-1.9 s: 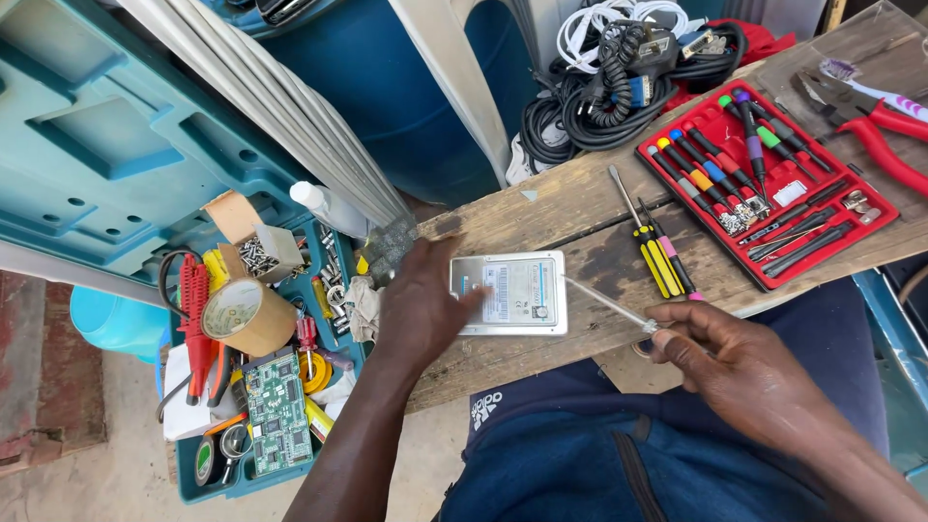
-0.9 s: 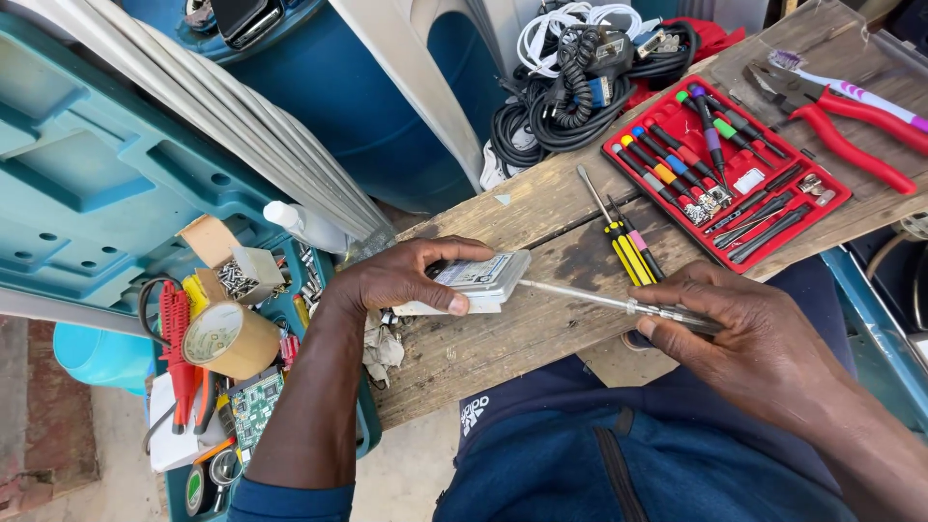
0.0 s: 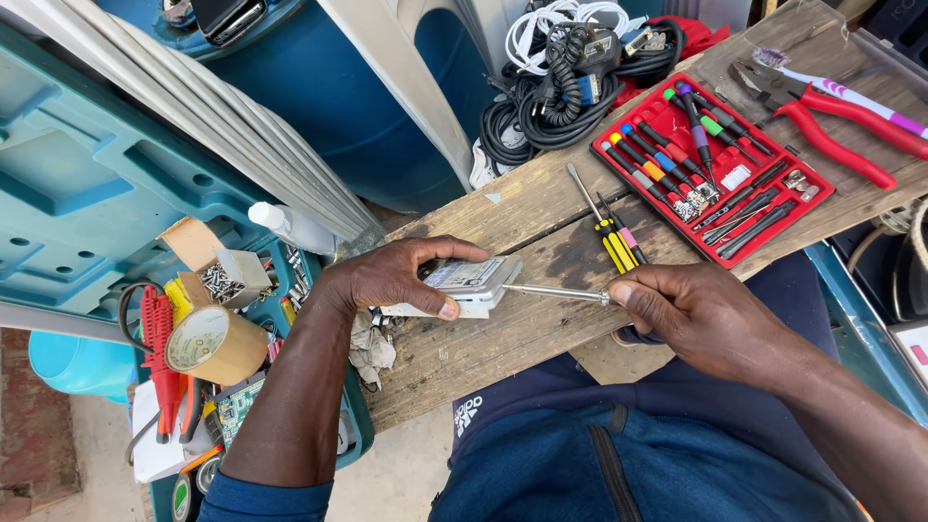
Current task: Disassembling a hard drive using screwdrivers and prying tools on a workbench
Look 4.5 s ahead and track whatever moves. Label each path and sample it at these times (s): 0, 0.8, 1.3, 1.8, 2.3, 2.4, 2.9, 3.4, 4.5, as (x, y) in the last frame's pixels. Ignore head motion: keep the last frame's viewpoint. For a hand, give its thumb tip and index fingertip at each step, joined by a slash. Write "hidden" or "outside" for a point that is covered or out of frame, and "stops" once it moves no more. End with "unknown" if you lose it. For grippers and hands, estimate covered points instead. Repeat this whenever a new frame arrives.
hard drive body with platter: (450, 304) (413, 292) (409, 296) (443, 310) (518, 309) (515, 306) (517, 305) (514, 301) (496, 296)
silver labeled hard drive cover: (464, 277) (438, 265) (431, 267) (449, 280) (516, 302) (514, 299) (517, 299) (512, 296) (496, 291)
clear-handled screwdriver: (603, 297) (554, 313) (547, 319) (623, 307) (615, 337) (608, 334) (588, 335) (587, 327) (583, 326)
left hand: (454, 311)/(488, 259) (417, 293)/(458, 231) (399, 303)/(448, 231) (441, 323)/(466, 240) (540, 319)/(485, 253) (537, 319)/(484, 257) (538, 322)/(484, 262) (537, 322)/(483, 264) (517, 319)/(492, 281)
right hand: (618, 294)/(614, 313) (575, 314)/(583, 358) (566, 326)/(569, 358) (640, 306)/(639, 343) (625, 353)/(612, 323) (617, 354)/(598, 316) (599, 352)/(582, 314) (598, 344)/(579, 313) (600, 350)/(568, 315)

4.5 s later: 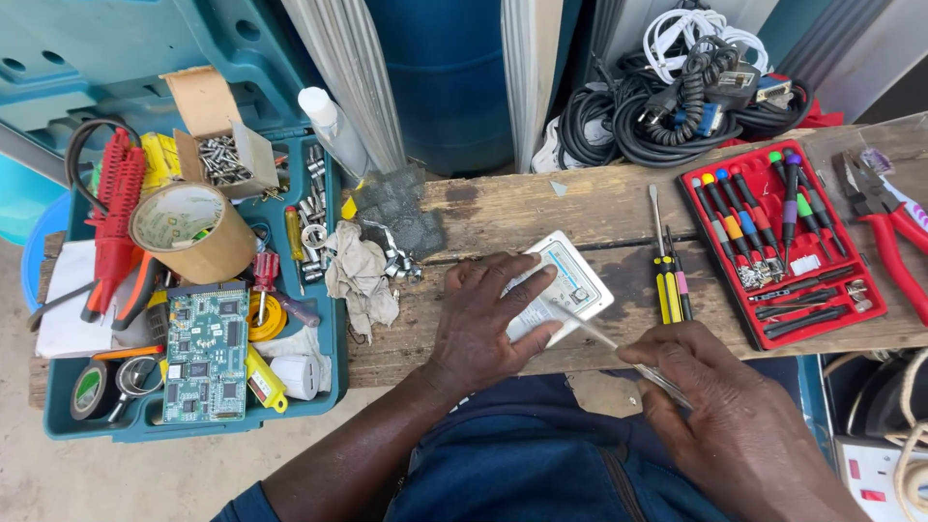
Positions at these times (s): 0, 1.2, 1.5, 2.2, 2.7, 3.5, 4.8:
clear-handled screwdriver: (635, 364) (671, 270) (665, 298) (660, 289) (651, 280) (656, 274) (676, 283)
left hand: (560, 329)/(552, 282) (556, 354)/(530, 272) stops
right hand: (645, 393)/(623, 347) (593, 277)/(595, 271) (576, 288)/(588, 273) (568, 287)/(573, 277) (567, 284)/(568, 278) (576, 282)/(579, 273) (576, 292)/(581, 290)

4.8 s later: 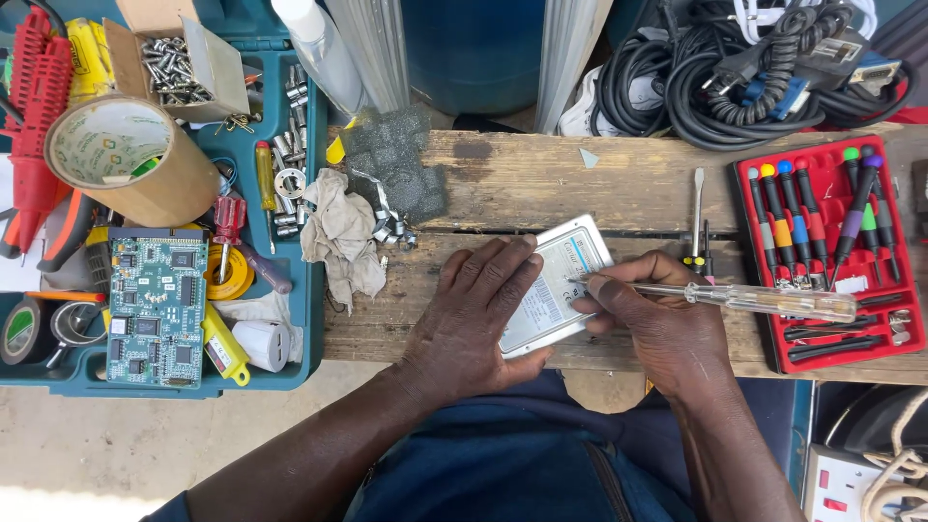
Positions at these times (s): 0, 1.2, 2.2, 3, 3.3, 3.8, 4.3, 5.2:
clear-handled screwdriver: (706, 294) (727, 293) (695, 275) (703, 267) (598, 243) (549, 245) (558, 243) (672, 240)
right hand: (587, 286)/(594, 283) (602, 285)/(612, 274) (585, 283)/(589, 276) (597, 278)/(598, 269) (613, 301)/(589, 286) (571, 281)/(578, 283) (583, 293)/(579, 278) (669, 275)/(668, 287)

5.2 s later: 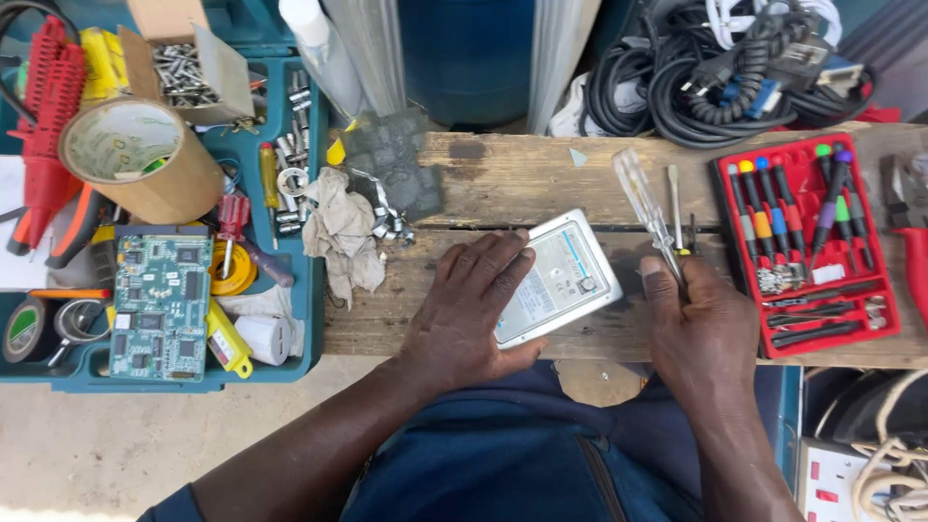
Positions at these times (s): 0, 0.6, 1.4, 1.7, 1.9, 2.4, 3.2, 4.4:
clear-handled screwdriver: (657, 232) (630, 230) (596, 232) stops
pink and black precision screwdriver: (693, 239) (693, 239) (706, 283) (709, 288) (749, 302) (603, 298) (599, 290) (567, 269)
right hand: (655, 265)/(655, 278) (628, 274)/(630, 245) (712, 324)/(704, 305) (714, 333)/(717, 358) (768, 328)/(763, 323) (622, 298)/(631, 276) (622, 288)/(634, 277) (559, 264)/(574, 235)

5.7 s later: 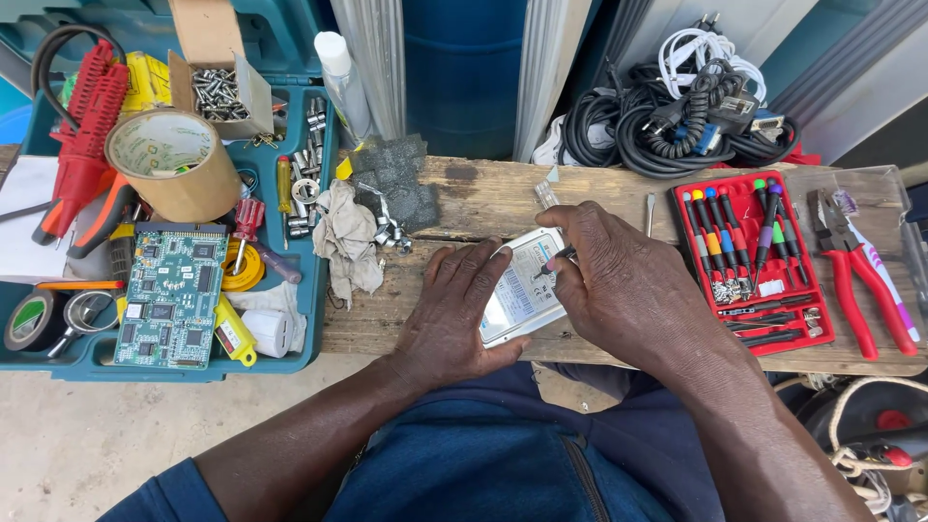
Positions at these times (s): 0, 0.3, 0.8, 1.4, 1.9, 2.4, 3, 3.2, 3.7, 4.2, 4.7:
hard drive body with platter: (519, 294) (517, 295) (515, 297) (524, 291) (544, 292) (553, 317) (570, 309) stops
silver labeled hard drive cover: (521, 287) (520, 286) (517, 289) (527, 284) (519, 262) (538, 261) (540, 284) (531, 287) (534, 294) (538, 268) (541, 272)
pink and black precision screwdriver: (558, 261) (554, 264) (552, 264) (574, 246) (693, 262) (593, 337) (594, 347) (586, 350) (582, 351) (574, 372) (597, 350)
left hand: (527, 345)/(508, 256) (526, 345)/(505, 255) (525, 345)/(502, 254) (522, 342)/(506, 258) (520, 321)/(514, 246) (544, 329)/(526, 231) (536, 282)/(532, 259) (529, 282)/(523, 275) (541, 276)/(532, 276) (717, 291)/(731, 284) (755, 251)/(763, 259)
right hand: (556, 266)/(550, 219) (558, 258)/(546, 215) (556, 266)/(539, 229) (583, 241)/(588, 195) (735, 218)/(711, 226) (580, 273)/(564, 262) (573, 277)/(563, 261) (564, 279)/(552, 265) (568, 281)/(550, 275) (589, 283)/(586, 288) (596, 283)/(612, 304)

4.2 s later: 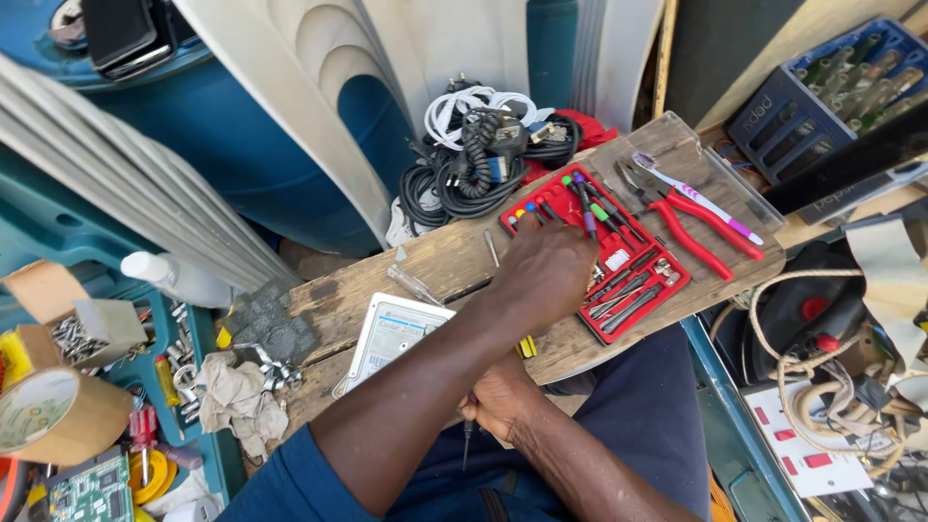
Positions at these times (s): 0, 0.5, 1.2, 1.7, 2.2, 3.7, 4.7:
hard drive body with platter: (344, 387) (344, 387) (344, 387) (344, 387) (394, 375) (285, 426) (309, 387)
silver labeled hard drive cover: (397, 348) (404, 349) (345, 333) (426, 306) (499, 271) (420, 351) (375, 343)
pink and black precision screwdriver: (468, 423) (483, 393) (493, 393) (510, 341) (572, 313) (479, 366) (394, 334)
left hand: (573, 285)/(580, 274) (563, 247)/(573, 250) (336, 367)/(338, 319) (346, 355)/(364, 327) (441, 416)/(384, 335) (292, 448)/(303, 441) (342, 448)/(327, 438)
right hand: (447, 338)/(450, 343) (458, 334)/(478, 345) (445, 342)/(433, 331) (466, 338)/(466, 316) (537, 296)/(542, 278) (459, 360)/(473, 351) (376, 305)/(369, 305)

